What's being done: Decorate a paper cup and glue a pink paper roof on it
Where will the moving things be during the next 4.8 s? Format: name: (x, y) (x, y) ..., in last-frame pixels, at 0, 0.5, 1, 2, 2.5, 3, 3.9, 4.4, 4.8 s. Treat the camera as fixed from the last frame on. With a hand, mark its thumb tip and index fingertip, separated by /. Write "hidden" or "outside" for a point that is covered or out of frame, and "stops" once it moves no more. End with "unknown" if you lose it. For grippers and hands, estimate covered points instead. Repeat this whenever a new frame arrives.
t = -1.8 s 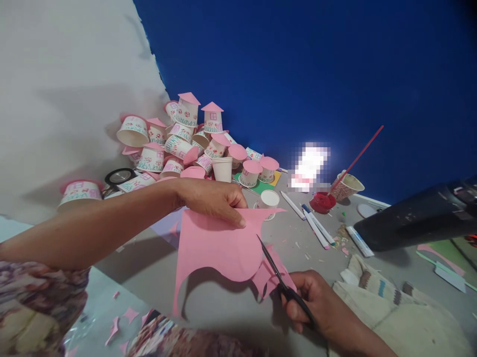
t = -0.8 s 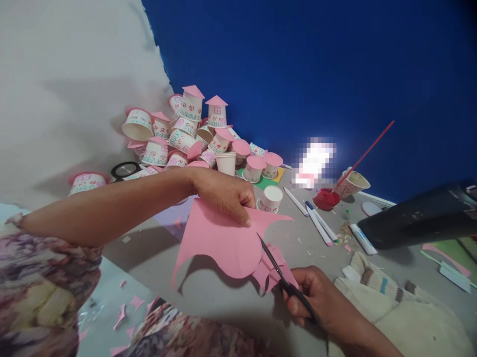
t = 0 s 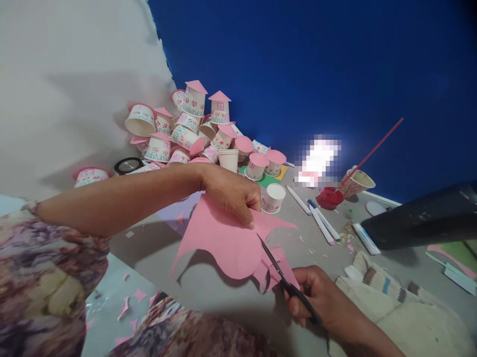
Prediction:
black-handled scissors: (284, 282) (283, 281) (288, 270) (286, 266) (286, 268) (286, 269) (285, 272) stops
pink paper sheet: (230, 239) (231, 240) (254, 224) (243, 213) stops
left hand: (251, 230)/(234, 210) (248, 235)/(237, 217) (232, 239)/(226, 256) (252, 231)/(237, 244) unknown
right hand: (285, 308)/(292, 314) (287, 311)/(290, 315) (290, 288)/(293, 299) (293, 289)/(290, 303) (293, 290)/(289, 303) (294, 290)/(289, 303) (286, 296)/(288, 305) (277, 301)/(287, 306) (280, 301)/(288, 307)

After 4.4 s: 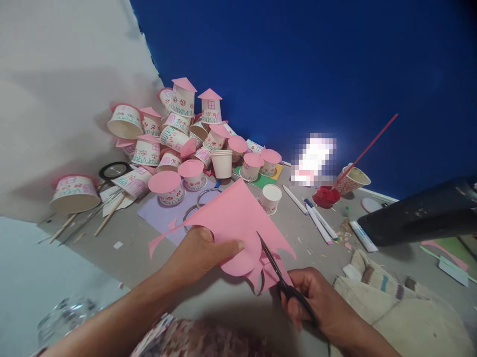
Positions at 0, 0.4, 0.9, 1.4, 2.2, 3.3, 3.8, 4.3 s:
black-handled scissors: (282, 281) (282, 281) (281, 282) (282, 284) (282, 285) (282, 286) (282, 288) (281, 291)
pink paper sheet: (239, 220) (240, 220) (243, 224) (246, 228) (249, 231) (253, 234) (257, 240) (260, 245)
left hand: (242, 246)/(202, 250) (242, 247)/(203, 250) (239, 250)/(204, 251) (238, 253)/(205, 247) (238, 254)/(210, 247) (237, 261)/(209, 244) (236, 262)/(213, 245) (238, 270)/(211, 246)
right hand: (276, 313)/(286, 315) (279, 314)/(288, 316) (277, 313)/(287, 316) (276, 317)/(286, 317) (276, 315)/(287, 317) (279, 317)/(292, 321) (277, 320)/(290, 322) (275, 323)/(291, 325)

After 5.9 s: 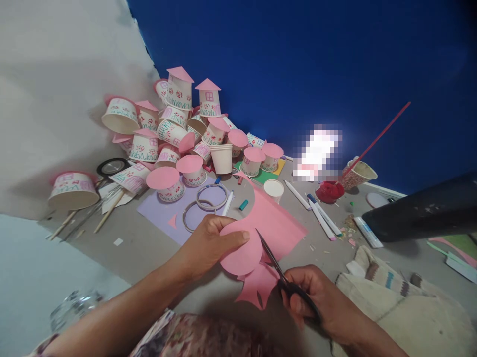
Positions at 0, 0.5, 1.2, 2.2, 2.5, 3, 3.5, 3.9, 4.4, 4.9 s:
pink paper sheet: (274, 232) (273, 236) (277, 242) (280, 253) (281, 254) (281, 253) (280, 255) stops
pink paper circle: (241, 248) (238, 249) (237, 254) (238, 258) (239, 258) (239, 258) (236, 260) (235, 259) (235, 263) (234, 264)
left hand: (252, 233)/(240, 252) (250, 236)/(239, 252) (252, 244)/(229, 253) (252, 252)/(233, 258) (255, 252)/(236, 257) (255, 252)/(238, 260) (251, 254)/(233, 260) (250, 253)/(231, 258) (253, 262)/(234, 258) (254, 274)/(240, 262)
right hand: (292, 301)/(289, 312) (289, 307)/(291, 314) (279, 316)/(292, 317) (277, 313)/(292, 316) (276, 313)/(289, 315) (276, 310)/(289, 314) (279, 314)/(294, 323) (281, 313)/(294, 322) stops

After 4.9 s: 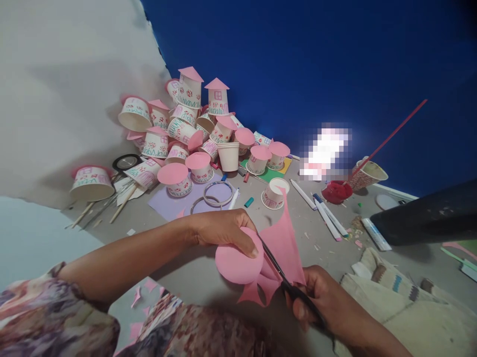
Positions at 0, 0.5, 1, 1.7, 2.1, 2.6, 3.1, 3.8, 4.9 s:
black-handled scissors: (285, 281) (285, 282) (290, 278) (331, 282) (345, 277) (318, 251) (324, 252) hidden (346, 242)
pink paper sheet: (281, 249) (280, 250) (286, 255) (324, 267) (347, 264) (342, 214) (347, 210) stops
pink paper circle: (239, 256) (238, 258) (239, 258) (254, 231) (265, 236) (293, 231) (291, 223) (296, 223) (286, 225)
left hand: (259, 266)/(245, 255) (258, 271)/(245, 258) (257, 267)/(243, 259) (249, 208)/(266, 217) (283, 234)/(277, 228) (314, 230)/(305, 229) (302, 212)/(299, 222) (294, 206)/(295, 214) (291, 221)/(292, 221)
right hand: (285, 305)/(292, 316) (278, 308)/(297, 318) (297, 304)/(300, 316) (318, 295)/(346, 307) (338, 292)/(360, 310) (327, 273)/(329, 263) (345, 286)/(342, 277) (303, 228)/(313, 243) (377, 241)/(374, 257)

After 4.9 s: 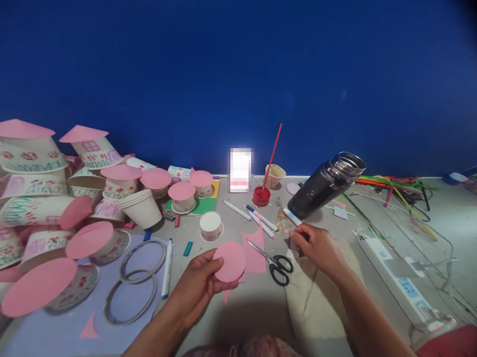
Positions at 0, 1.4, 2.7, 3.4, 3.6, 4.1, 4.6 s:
pink paper circle: (229, 262) (239, 267) (235, 272) (240, 270) (239, 274) (238, 276) (236, 268)
left hand: (230, 258)/(234, 252) (249, 281)/(246, 267) (233, 266)/(230, 288) (239, 283)/(239, 267) (235, 288)/(237, 273) (238, 291)/(235, 276) (243, 283)/(236, 270)
right hand: (293, 231)/(296, 242) (247, 264)/(248, 261) (237, 272)/(245, 279) (244, 279)/(245, 279) (245, 281)/(243, 273) (247, 286)/(239, 271) (252, 271)/(247, 271)

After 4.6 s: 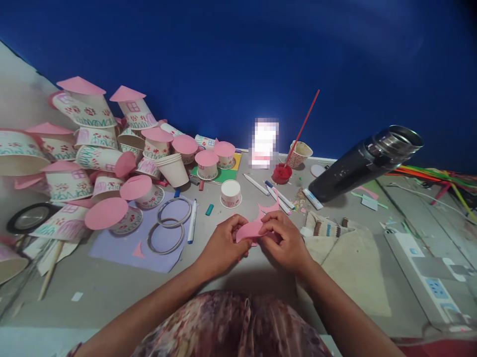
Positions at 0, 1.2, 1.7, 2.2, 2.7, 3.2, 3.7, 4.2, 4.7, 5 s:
black-handled scissors: hidden (274, 245) (319, 163) (255, 206) (275, 185) (246, 216) (246, 222) (244, 223) stops
pink paper circle: (250, 230) (228, 210) (195, 184) (212, 176) (206, 175) (219, 186) (227, 191) stops
left hand: (255, 242)/(250, 231) (216, 210)/(214, 219) (194, 182)/(193, 190) (203, 176)/(200, 184) (201, 177)/(198, 184) (209, 187)/(206, 194) (219, 194)/(213, 199) (217, 194)/(213, 198) (219, 194)/(215, 198) (222, 191)/(215, 201)
right hand: (264, 236)/(260, 235) (279, 267)/(270, 256) (312, 189)/(281, 186) (254, 228)/(257, 228) (274, 204)/(268, 211) (248, 244)/(253, 244) (250, 246)/(257, 246) (248, 246)/(259, 248) (243, 245)/(260, 249) (242, 246)/(261, 249)

